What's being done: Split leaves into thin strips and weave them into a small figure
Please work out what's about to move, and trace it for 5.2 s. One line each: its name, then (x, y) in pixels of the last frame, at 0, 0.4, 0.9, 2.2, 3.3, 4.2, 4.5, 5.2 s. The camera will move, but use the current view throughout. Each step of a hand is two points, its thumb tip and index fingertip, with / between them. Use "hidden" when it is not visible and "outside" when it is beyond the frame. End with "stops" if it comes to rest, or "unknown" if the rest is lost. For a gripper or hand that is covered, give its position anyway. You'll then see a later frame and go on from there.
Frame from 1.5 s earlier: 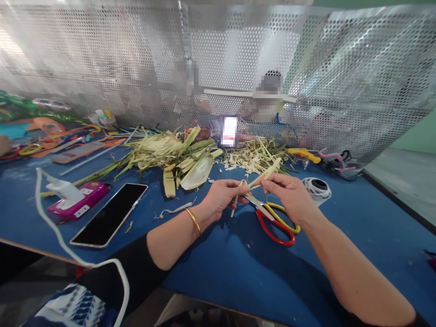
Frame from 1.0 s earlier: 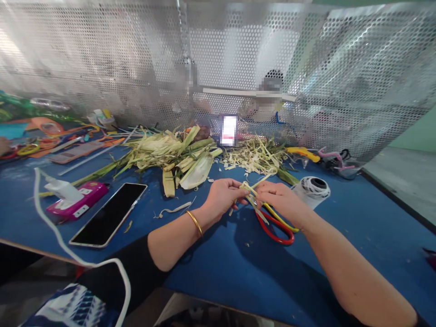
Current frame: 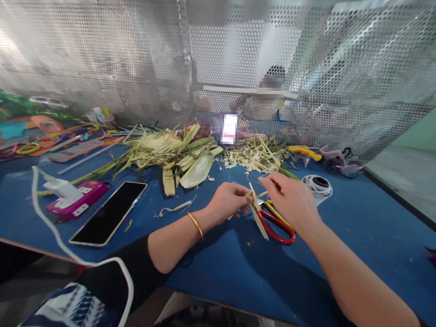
woven pale leaf strips: (253, 199) (264, 213) (259, 212) (243, 188) (242, 183) (250, 192) (251, 197) (257, 207)
left hand: (251, 202)/(257, 203) (265, 220)/(266, 223) (273, 215)/(264, 223) (251, 188)/(247, 195) (247, 182)/(243, 187) (257, 194)/(251, 201) (256, 194)/(254, 204) (269, 217)/(266, 227)
right hand: (260, 181)/(265, 192) (258, 180)/(261, 189) (259, 177)/(260, 182) (249, 198)/(242, 197) (248, 188)/(250, 197) (251, 183)/(255, 192) (260, 177)/(271, 196) (250, 188)/(253, 194)

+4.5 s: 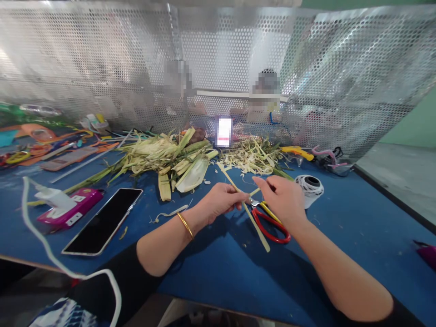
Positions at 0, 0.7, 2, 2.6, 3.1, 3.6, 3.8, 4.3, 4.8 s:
woven pale leaf strips: (245, 199) (251, 208) (240, 183) (238, 179) (238, 185) (239, 187) (239, 186) (240, 185) (250, 179)
left hand: (250, 195)/(249, 205) (263, 218)/(261, 228) (247, 189)/(246, 187) (240, 185)/(242, 185) (240, 184)/(240, 184) (244, 187)/(240, 187) (242, 185)/(241, 188) (241, 185)/(243, 183) (236, 173)/(245, 179)
right hand: (253, 179)/(265, 197) (244, 190)/(248, 196) (235, 197)/(244, 213) (249, 186)/(250, 184) (242, 195)/(249, 208) (242, 197)/(249, 209) (241, 197)/(249, 208) (247, 191)/(247, 199) (263, 180)/(254, 182)

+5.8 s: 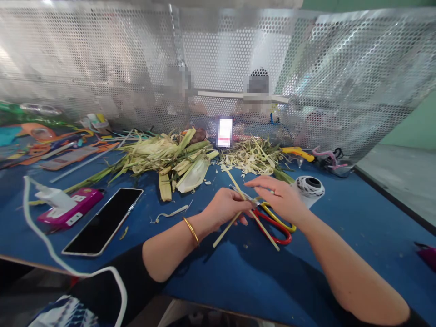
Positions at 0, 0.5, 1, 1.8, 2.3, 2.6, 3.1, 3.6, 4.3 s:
woven pale leaf strips: (247, 203) (245, 196) (234, 190) (237, 185) (246, 189) (237, 187) (240, 188) (245, 194) (234, 184)
left hand: (257, 206)/(254, 213) (247, 194)/(248, 205) (239, 183)/(244, 191) (246, 186)/(244, 188) (253, 193)/(252, 193) (241, 187)/(240, 186) (252, 193)/(248, 194) (255, 199)/(252, 203) (240, 183)/(240, 185)
right hand: (256, 190)/(244, 190) (252, 191)/(251, 194) (241, 198)/(241, 204) (239, 205)/(231, 204) (249, 186)/(250, 194) (247, 192)/(246, 195) (249, 190)/(243, 193) (251, 187)/(253, 194) (239, 194)/(239, 209)

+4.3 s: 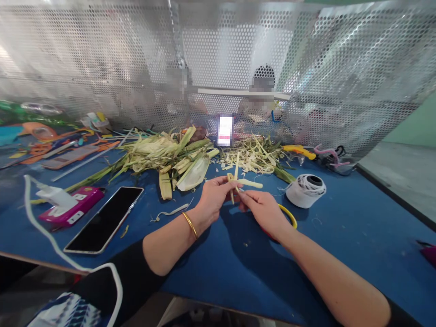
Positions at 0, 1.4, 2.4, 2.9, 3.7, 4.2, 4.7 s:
woven pale leaf strips: (234, 183) (246, 190) (259, 204) (251, 201) (241, 187) stops
left hand: (240, 181)/(240, 184) (245, 194)/(247, 196) (270, 214)/(263, 220) (261, 204)/(257, 211) (252, 189)/(247, 194) (238, 175)/(244, 184) (243, 186)/(242, 188)
right hand: (240, 193)/(240, 207) (250, 194)/(256, 204) (263, 175)/(265, 183) (267, 173)/(265, 174) (236, 214)/(236, 218) (242, 192)/(249, 201) (247, 189)/(253, 201)

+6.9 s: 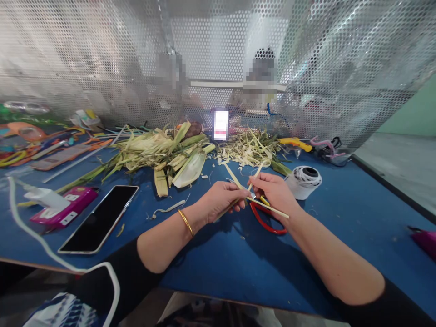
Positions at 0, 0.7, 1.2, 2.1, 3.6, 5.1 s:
woven pale leaf strips: (247, 194) (237, 178) (234, 176) (238, 182) (243, 193) (241, 184)
left hand: (252, 194)/(247, 203) (245, 179)/(244, 183) (237, 176)/(239, 176) (239, 172)/(242, 186) (248, 182)/(252, 199) (243, 182)/(246, 183)
right hand: (246, 177)/(250, 186) (233, 194)/(240, 207) (243, 183)/(244, 186) (250, 179)/(251, 192) (265, 163)/(269, 158) (244, 186)/(238, 191)

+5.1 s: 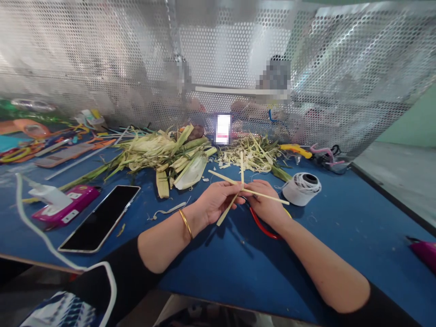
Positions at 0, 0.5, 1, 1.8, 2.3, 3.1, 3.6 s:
woven pale leaf strips: (243, 188) (228, 181) (250, 204) (240, 189) (237, 186) (238, 188) (241, 193)
left hand: (244, 187)/(248, 187) (231, 176)/(232, 179) (257, 210)/(248, 223) (241, 184)/(244, 192) (246, 188)/(243, 192) (248, 199)/(248, 195) (248, 188)/(247, 191)
right hand: (245, 191)/(239, 195) (243, 195)/(239, 197) (243, 188)/(244, 192) (244, 191)/(242, 196) (233, 205)/(228, 205) (232, 211)/(230, 211) (243, 187)/(246, 192)

